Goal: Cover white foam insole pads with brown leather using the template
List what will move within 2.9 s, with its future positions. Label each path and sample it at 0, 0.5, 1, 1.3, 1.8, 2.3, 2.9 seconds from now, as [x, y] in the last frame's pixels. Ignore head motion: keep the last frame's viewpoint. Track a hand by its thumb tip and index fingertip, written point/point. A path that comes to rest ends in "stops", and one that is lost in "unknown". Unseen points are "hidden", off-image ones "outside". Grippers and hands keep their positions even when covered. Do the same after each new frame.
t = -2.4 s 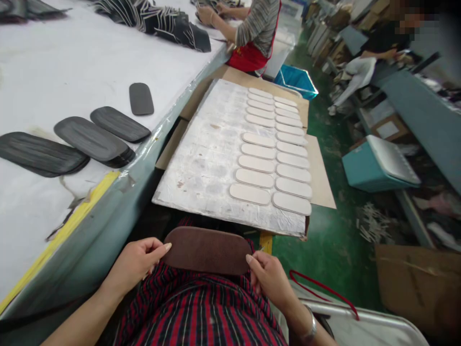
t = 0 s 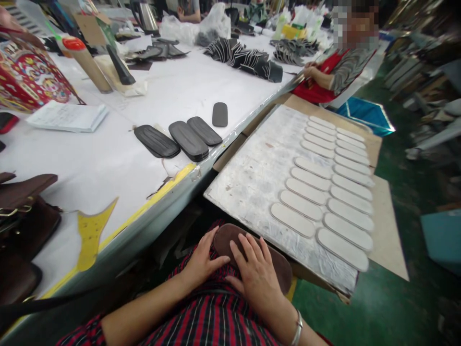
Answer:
left hand: [225, 257]/[219, 228] [222, 239]/[221, 225] [278, 297]/[289, 298] [280, 294]/[290, 296] [278, 288]/[287, 288] [275, 297]/[289, 277] [257, 293]/[272, 274]
right hand: [228, 276]/[231, 243] [248, 265]/[251, 240] [306, 280]/[301, 284] [293, 271]/[296, 276] [295, 263]/[297, 272] [292, 263]/[295, 270] [290, 280]/[289, 258]

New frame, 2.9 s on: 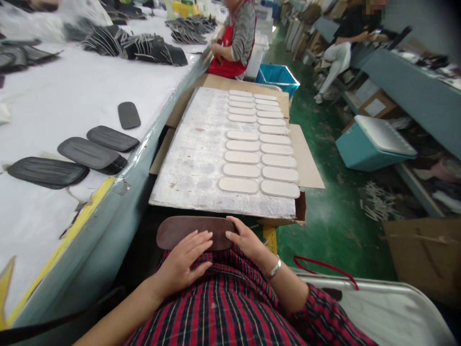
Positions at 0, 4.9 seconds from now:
left hand: [201, 259]/[207, 237] [116, 337]/[139, 302]
right hand: [228, 233]/[226, 217] [104, 299]/[125, 251]

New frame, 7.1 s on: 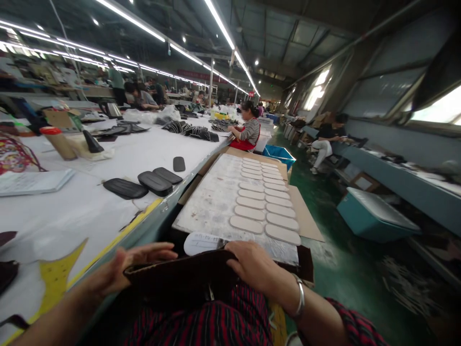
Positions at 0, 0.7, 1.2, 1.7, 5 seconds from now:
brown leather bag body with zipper: [184, 277] [175, 299] [167, 302] [160, 294] [193, 236]
left hand: [135, 246]/[175, 246] [202, 260]/[215, 258] [191, 273]/[213, 262] [197, 257]/[209, 258] unknown
right hand: [230, 263]/[229, 262] [204, 268]/[209, 275] [202, 270]/[206, 279] [196, 305]/[197, 315] [222, 228]/[222, 238]

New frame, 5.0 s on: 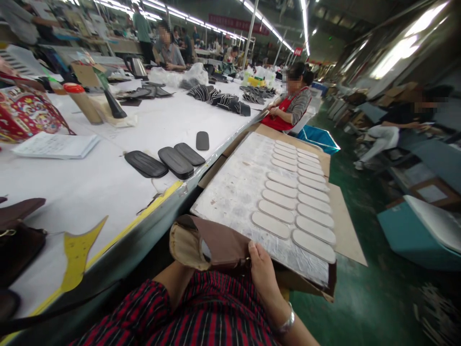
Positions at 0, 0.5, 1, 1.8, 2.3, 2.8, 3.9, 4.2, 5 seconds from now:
brown leather bag body with zipper: [212, 245] [226, 253] [229, 254] [234, 252] [234, 254] [236, 256] stops
right hand: [250, 243]/[248, 255] [255, 256]/[251, 259] unknown

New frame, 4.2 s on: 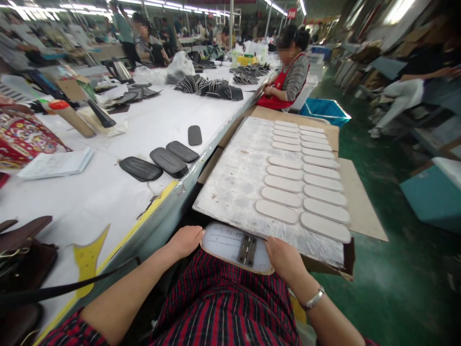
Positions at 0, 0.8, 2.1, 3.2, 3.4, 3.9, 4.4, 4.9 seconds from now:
left hand: [205, 230]/[200, 241] [205, 223]/[200, 237] [206, 231]/[200, 241] [205, 233]/[199, 242] [205, 233]/[200, 243] [207, 232]/[202, 238] [216, 223]/[214, 228] [210, 241]/[201, 255]
right hand: [266, 244]/[267, 248] [273, 258]/[274, 276] [270, 258]/[276, 274] [278, 264]/[276, 274] [277, 261]/[275, 273] [274, 257]/[275, 266] [271, 245]/[274, 256] [267, 261]/[267, 282]

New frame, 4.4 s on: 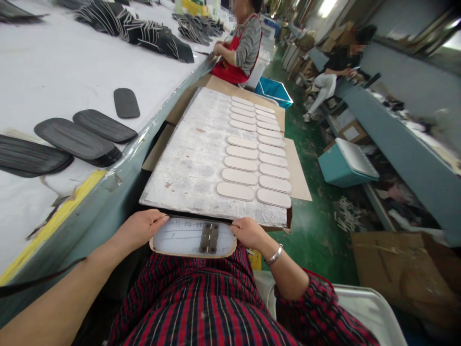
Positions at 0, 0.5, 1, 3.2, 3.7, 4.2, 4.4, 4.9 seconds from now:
brown leather bag body with zipper: [193, 239] [194, 238] [201, 233] [189, 234] [189, 234] [200, 231] [205, 230] [210, 231]
white oval foam pad: [274, 198] [274, 198] [274, 198] hidden [298, 229] [201, 261] [198, 245] [198, 245]
left hand: [169, 218]/[167, 223] [163, 241]/[153, 260] unknown
right hand: [232, 228]/[235, 237] [229, 244]/[229, 263] [228, 253]/[232, 263] unknown

